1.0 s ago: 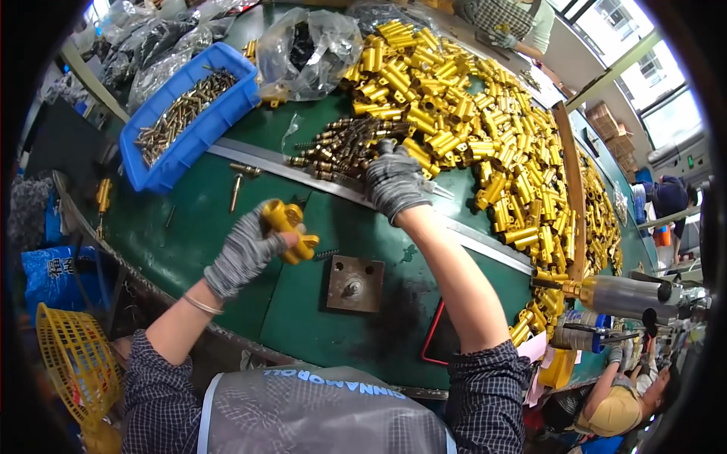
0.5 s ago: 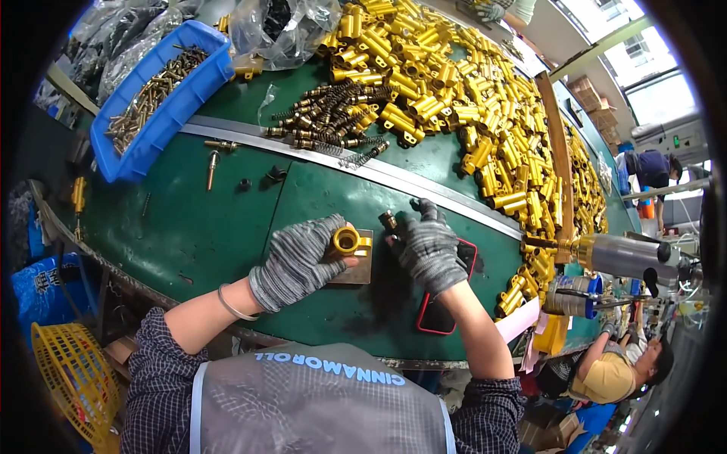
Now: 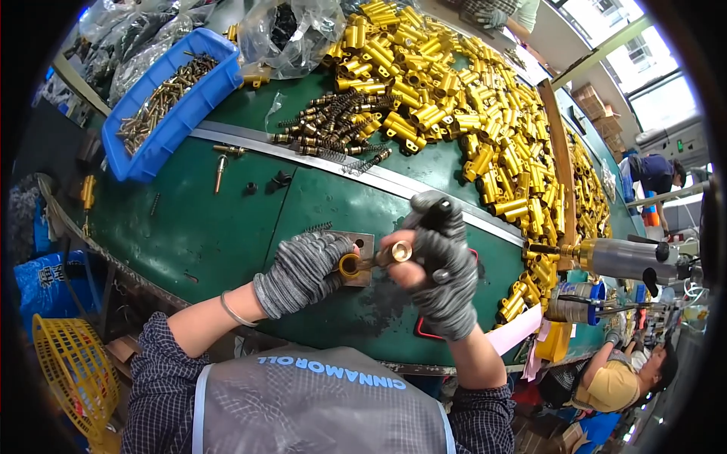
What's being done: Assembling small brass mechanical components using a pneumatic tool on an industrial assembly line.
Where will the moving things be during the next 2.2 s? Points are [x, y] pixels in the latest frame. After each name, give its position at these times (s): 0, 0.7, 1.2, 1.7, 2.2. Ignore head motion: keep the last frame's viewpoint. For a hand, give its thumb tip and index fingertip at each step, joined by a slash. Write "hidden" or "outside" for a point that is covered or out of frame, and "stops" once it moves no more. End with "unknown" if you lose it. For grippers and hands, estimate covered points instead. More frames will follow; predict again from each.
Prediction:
gold cylinder housing: [351, 267] [348, 264] [355, 260] [355, 260] [353, 250]
slim brass pin: [219, 174] [216, 160] [284, 188] [356, 252] [358, 254]
left hand: [349, 275]/[354, 249] [260, 198]/[262, 186] [289, 197]/[289, 193] [352, 262]/[349, 244] [359, 264]/[356, 245]
right hand: [391, 261]/[394, 233] [357, 278]/[356, 253] [424, 275]/[436, 236] [374, 282]/[400, 241] [364, 269]/[376, 232]

